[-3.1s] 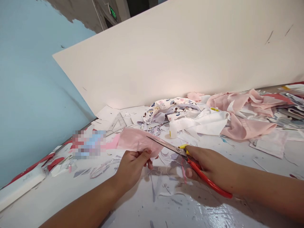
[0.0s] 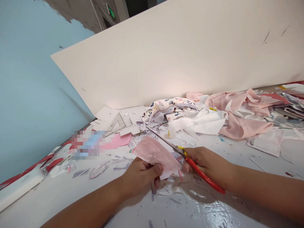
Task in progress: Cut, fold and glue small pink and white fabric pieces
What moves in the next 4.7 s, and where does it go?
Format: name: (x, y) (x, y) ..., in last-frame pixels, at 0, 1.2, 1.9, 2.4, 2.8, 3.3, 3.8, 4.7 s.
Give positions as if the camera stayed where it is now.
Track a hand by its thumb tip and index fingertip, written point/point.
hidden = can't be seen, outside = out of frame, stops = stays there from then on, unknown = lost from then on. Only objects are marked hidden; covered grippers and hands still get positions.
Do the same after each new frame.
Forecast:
scissors with red and yellow handles: (186, 156) (194, 145) (193, 147) (191, 147) (188, 148) (187, 148) stops
pink fabric rectangle with lilac floral reverse: (157, 156) (156, 138) (149, 133) (147, 133) (145, 132) stops
left hand: (163, 165)/(161, 183) (151, 150)/(151, 150) (146, 146)/(146, 145) (145, 145)/(144, 145) (142, 143)/(140, 144) (139, 141)/(139, 140) stops
right hand: (183, 167)/(186, 171) (188, 147)/(190, 162) (184, 155)/(192, 157) (184, 159)/(183, 152) (183, 158)/(182, 157) (183, 159)/(180, 157) (183, 158)/(185, 159) (184, 158)/(192, 162)

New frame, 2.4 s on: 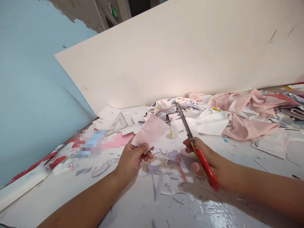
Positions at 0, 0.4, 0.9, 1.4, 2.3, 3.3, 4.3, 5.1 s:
scissors with red and yellow handles: (195, 147) (192, 149) (190, 148) (190, 148) (189, 147) (188, 152) (194, 179) (194, 179)
pink fabric rectangle with lilac floral reverse: (150, 132) (148, 131) (147, 130) (149, 131) (148, 130) (144, 152) (161, 170) (171, 153)
left hand: (148, 144)/(147, 145) (144, 142)/(143, 143) (142, 140)/(142, 139) (143, 141)/(142, 141) (142, 141)/(141, 139) (148, 151)/(144, 144) (156, 159)/(155, 151) (160, 149)/(155, 155)
right hand: (188, 160)/(186, 152) (187, 158)/(185, 157) (187, 159)/(183, 157) (186, 158)/(188, 159) (188, 159)/(195, 163) (183, 162)/(191, 162) (180, 173)/(180, 173) (180, 152)/(190, 153)

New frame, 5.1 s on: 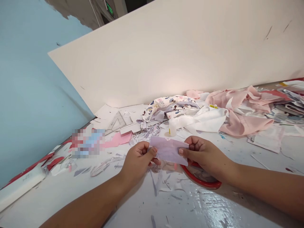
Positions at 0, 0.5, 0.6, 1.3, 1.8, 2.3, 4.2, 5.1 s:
pink fabric rectangle with lilac floral reverse: (169, 151) (170, 155) (170, 155) (172, 160) (173, 156) (169, 152) (176, 179) (161, 145)
left hand: (158, 147)/(154, 153) (158, 147)/(154, 154) (157, 147)/(153, 156) (158, 150)/(156, 156) (164, 155)/(162, 152) (164, 154)/(163, 152) (166, 160)/(162, 164) (151, 148)/(149, 143)
right hand: (178, 149)/(188, 150) (179, 145)/(188, 153) (180, 144)/(189, 152) (177, 146)/(187, 154) (178, 144)/(181, 148) (176, 150)/(177, 150) (177, 180)/(173, 174) (190, 132)/(194, 136)

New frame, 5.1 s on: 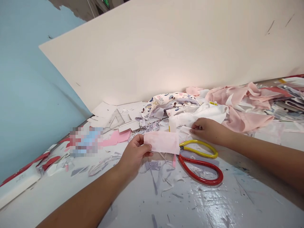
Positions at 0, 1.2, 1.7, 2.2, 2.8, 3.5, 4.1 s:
pink fabric rectangle with lilac floral reverse: (161, 142) (164, 144) (161, 139) (164, 142) (163, 147) (163, 147) (179, 151)
small white fabric piece: (187, 131) (189, 124) (175, 148) (171, 154) (171, 159) (172, 158) (165, 153)
left hand: (152, 146)/(149, 141) (154, 146)/(151, 142) (164, 150)/(161, 142) (164, 164)/(167, 142) (168, 170)/(168, 146) (173, 165)/(169, 148) (163, 155)/(160, 144)
right hand: (191, 129)/(194, 133) (202, 124)/(193, 102) (181, 148)/(179, 129) (180, 153)/(176, 136) (179, 159)/(172, 146) (178, 159)/(172, 148) (180, 144)/(180, 133)

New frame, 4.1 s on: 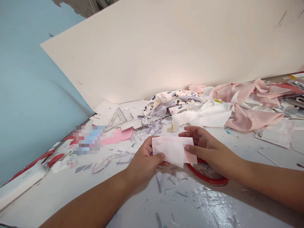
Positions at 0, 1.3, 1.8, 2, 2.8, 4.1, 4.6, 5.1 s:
scissors with red and yellow handles: (193, 168) (193, 168) (193, 168) (193, 168) (193, 168) (187, 152) (203, 144) (203, 132)
pink fabric rectangle with lilac floral reverse: (183, 149) (178, 146) (177, 146) (176, 155) (164, 161) stops
small white fabric piece: (170, 151) (165, 149) (165, 147) (162, 147) (171, 146) (154, 135) (148, 131) (143, 128)
left hand: (167, 153)/(164, 142) (163, 143)/(161, 140) (162, 143)/(160, 140) (162, 143)/(156, 138) (167, 149)/(164, 140) (154, 138)/(150, 137) (148, 134)/(145, 132) (144, 131)/(139, 129)
right hand: (184, 143)/(184, 131) (182, 143)/(184, 142) (182, 144)/(185, 143) (186, 143)/(185, 137) (182, 136)/(183, 141) (197, 156)/(205, 158) (222, 151)/(225, 150) (209, 135)/(220, 140)

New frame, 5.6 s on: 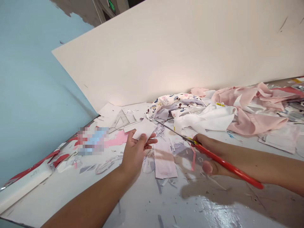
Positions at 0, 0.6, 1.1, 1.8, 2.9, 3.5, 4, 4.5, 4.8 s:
scissors with red and yellow handles: (196, 144) (194, 151) (193, 150) (193, 152) (192, 154) (191, 155) (192, 155) (190, 149) (190, 146)
small white fabric piece: (145, 131) (150, 137) (153, 140) (153, 139) (151, 137) (153, 139) (157, 143) (155, 141) (156, 144)
left hand: (145, 133)/(138, 129) (151, 138)/(146, 134) (154, 142)/(154, 141) (154, 142)/(152, 142) (152, 140)/(150, 136) (154, 142)/(150, 139) (158, 145)/(152, 144) (154, 141)/(152, 140) (154, 145)/(152, 145)
right hand: (192, 160)/(202, 156) (193, 170)/(201, 164) (198, 173)/(201, 165) (192, 166)/(201, 165) (186, 168)/(201, 169) (192, 168)/(194, 170) (191, 168)/(194, 170) (188, 155)/(202, 159) (195, 151)/(207, 156)

